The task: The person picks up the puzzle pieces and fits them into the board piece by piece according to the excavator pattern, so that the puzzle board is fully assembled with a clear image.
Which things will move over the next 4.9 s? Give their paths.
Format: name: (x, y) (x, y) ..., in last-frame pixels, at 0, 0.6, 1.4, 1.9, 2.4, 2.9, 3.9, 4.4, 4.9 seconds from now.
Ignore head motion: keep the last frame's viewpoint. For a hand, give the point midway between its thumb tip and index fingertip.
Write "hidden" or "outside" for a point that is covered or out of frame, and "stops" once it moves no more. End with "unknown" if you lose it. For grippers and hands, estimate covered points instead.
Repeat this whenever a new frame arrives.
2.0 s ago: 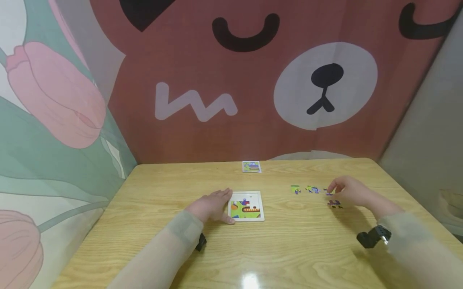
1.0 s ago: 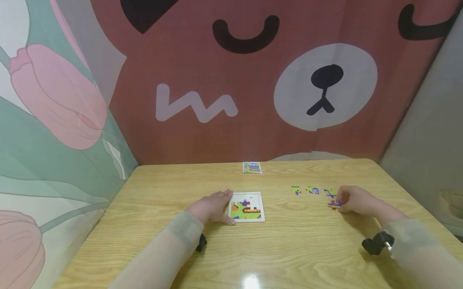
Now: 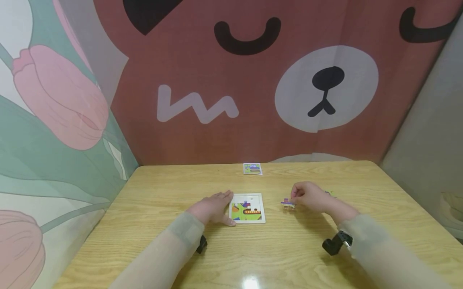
red and purple puzzle piece: (288, 203) (265, 201) (254, 204) stops
right hand: (294, 200) (270, 198) (258, 200) (257, 203) (258, 200) (258, 201) (258, 203) stops

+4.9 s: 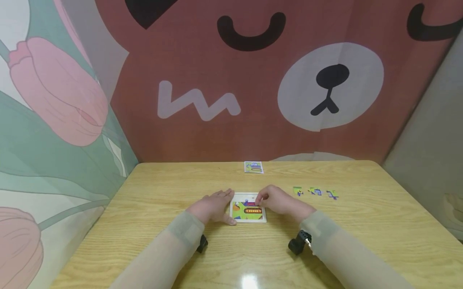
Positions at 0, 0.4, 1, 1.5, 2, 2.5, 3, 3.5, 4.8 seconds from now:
green puzzle piece with dark spot: (298, 191) (298, 191) (298, 190) (297, 189) (275, 187) (245, 192) (238, 196) stops
right hand: (259, 205) (275, 184) (300, 191) (301, 188) (280, 183) (249, 188) (242, 192) (240, 196) (262, 186)

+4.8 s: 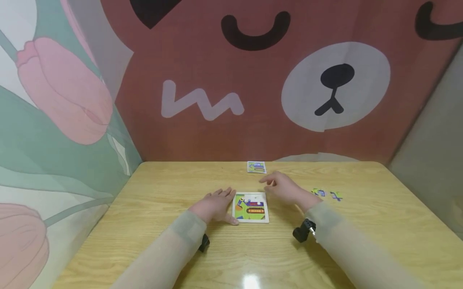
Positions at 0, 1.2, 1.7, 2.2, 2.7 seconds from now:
green and blue puzzle piece: (319, 193) (318, 192) (316, 192) (294, 191) (264, 188)
right hand: (264, 186) (324, 193) (321, 193) (300, 188) (270, 185)

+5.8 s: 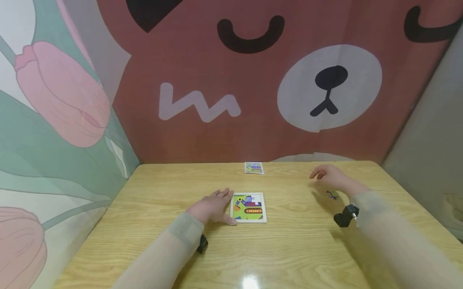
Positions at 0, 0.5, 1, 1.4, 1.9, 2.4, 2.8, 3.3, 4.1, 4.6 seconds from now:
green puzzle piece with purple stripe: (332, 195) (331, 194) (327, 194) (299, 192) (265, 193) (257, 195) (257, 197) (256, 198) (256, 199) (264, 196)
right hand: (314, 181) (335, 194) (331, 192) (302, 188) (268, 188) (260, 193) (259, 194) (258, 196) (258, 204) (267, 208)

